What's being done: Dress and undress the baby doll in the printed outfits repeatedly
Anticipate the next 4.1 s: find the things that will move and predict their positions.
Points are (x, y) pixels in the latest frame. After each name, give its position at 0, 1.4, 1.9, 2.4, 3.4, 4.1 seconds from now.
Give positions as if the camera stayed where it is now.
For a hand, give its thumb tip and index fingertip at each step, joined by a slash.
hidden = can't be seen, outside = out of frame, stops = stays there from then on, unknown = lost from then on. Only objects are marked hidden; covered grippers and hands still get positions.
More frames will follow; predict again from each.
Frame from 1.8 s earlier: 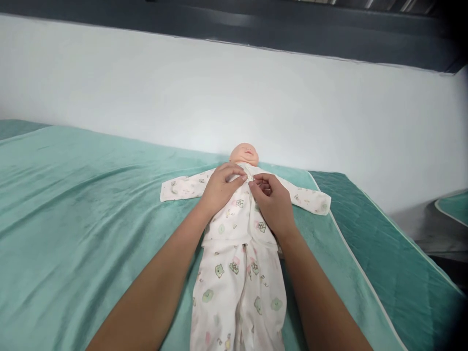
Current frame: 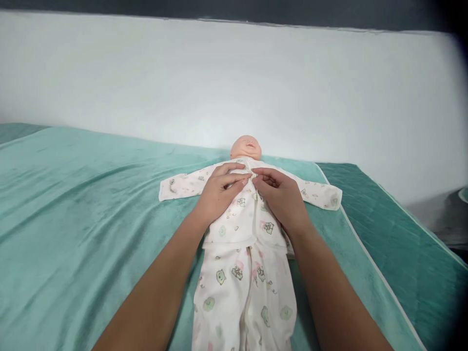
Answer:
left hand: (245, 180)/(256, 176) (247, 182)/(257, 178) (245, 182)/(258, 176) (244, 182)/(253, 181) (239, 182)/(247, 184) (242, 182)/(250, 183)
right hand: (256, 180)/(252, 172) (256, 183)/(253, 174) (256, 182)/(252, 174) (258, 181)/(254, 176) (250, 180)/(250, 182) (257, 176)/(255, 182)

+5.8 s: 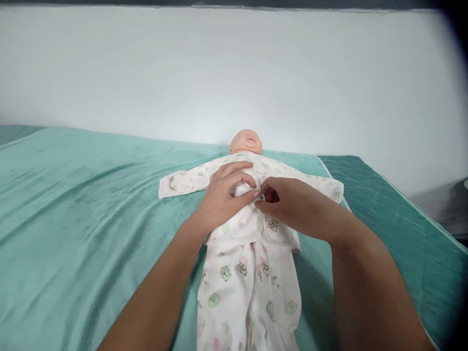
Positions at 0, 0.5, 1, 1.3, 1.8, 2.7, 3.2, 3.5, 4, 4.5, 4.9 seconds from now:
left hand: (257, 192)/(257, 191) (259, 192)/(257, 195) (258, 186)/(257, 194) (259, 189)/(259, 196) (259, 190)/(259, 201) (252, 195)/(259, 201) (253, 194)/(260, 184) (247, 186)/(265, 181) (250, 175)/(261, 160) (247, 168)/(250, 154) (249, 168)/(253, 156)
right hand: (263, 202)/(273, 207) (270, 186)/(270, 195) (266, 186)/(264, 190) (263, 195)/(261, 189) (257, 201)/(260, 195) (258, 198)/(261, 194) (271, 181)/(272, 183) (278, 177)/(276, 175) (259, 179)/(255, 161) (253, 164)/(242, 158) (256, 163)/(245, 157)

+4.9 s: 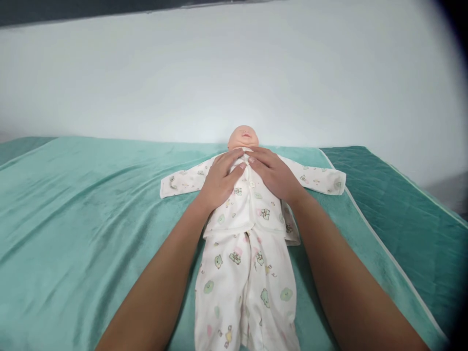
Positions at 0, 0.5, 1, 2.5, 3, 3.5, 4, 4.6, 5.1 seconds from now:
white printed baby pants: (246, 286) (246, 286) (246, 286) (246, 286) (239, 287) (242, 287) (243, 322) (250, 291) (252, 329)
left hand: (244, 164)/(248, 151) (220, 162)/(226, 156) (174, 196)/(170, 179) (168, 211)/(170, 200) stops
right hand: (250, 158)/(240, 154) (271, 162)/(267, 154) (327, 196)/(333, 184) outside outside outside/(245, 344) outside outside outside

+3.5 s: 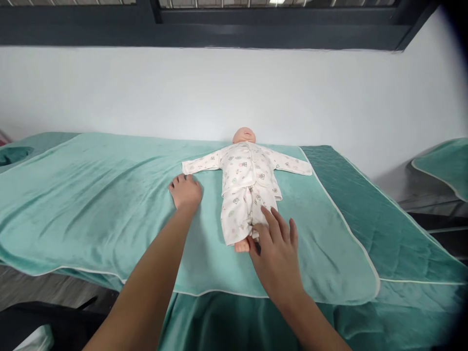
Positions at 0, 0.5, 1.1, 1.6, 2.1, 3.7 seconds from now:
white printed baby pants: (248, 212) (251, 216) (252, 215) (255, 215) (259, 209) (259, 209)
left hand: (193, 181)/(191, 178) (194, 181)/(191, 177) (193, 182)/(191, 177) (193, 182)/(191, 177) (193, 182)/(191, 177) (229, 165)/(226, 163)
right hand: (253, 236)/(251, 231) (259, 249)/(256, 247) (269, 246)/(267, 235) (279, 238)/(283, 234) (275, 242)/(269, 230) (270, 164)/(265, 169)

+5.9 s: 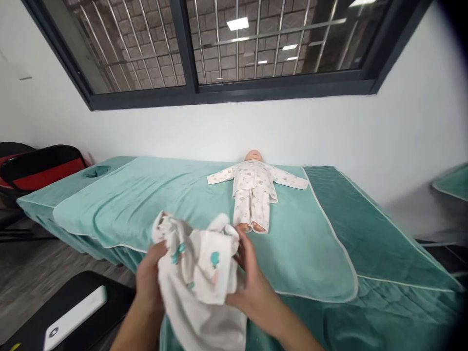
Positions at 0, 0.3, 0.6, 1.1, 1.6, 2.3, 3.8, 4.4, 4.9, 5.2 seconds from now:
white outfit with teal prints: (200, 278) (253, 261) (310, 214) (320, 206) (332, 217) stops
left hand: (154, 249)/(151, 252) (241, 210)/(236, 202) (250, 223)/(250, 217) (249, 252)/(252, 250) (240, 184)/(243, 182) (250, 160)/(252, 158) (250, 160)/(253, 158) (250, 161)/(255, 159) (253, 162)/(256, 163) (254, 163)/(255, 163)

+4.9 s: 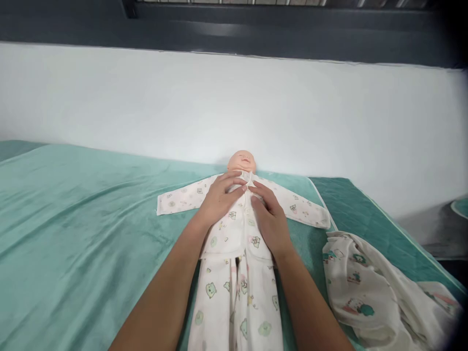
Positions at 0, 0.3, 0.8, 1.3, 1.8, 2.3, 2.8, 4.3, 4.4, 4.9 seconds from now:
left hand: (245, 186)/(249, 186) (246, 188)/(249, 187) (246, 189)/(249, 189) (243, 202)/(250, 197) (248, 213)/(247, 212) (248, 213)/(246, 217) (247, 210)/(247, 213) (247, 211)/(246, 217) (247, 210)/(247, 216) (247, 213)/(246, 212)
right hand: (255, 197)/(249, 189) (254, 202)/(248, 191) (254, 200)/(250, 192) (260, 201)/(258, 198) (253, 210)/(251, 212) (251, 213)/(250, 215) (251, 211)/(253, 213) (251, 213)/(251, 215) stops

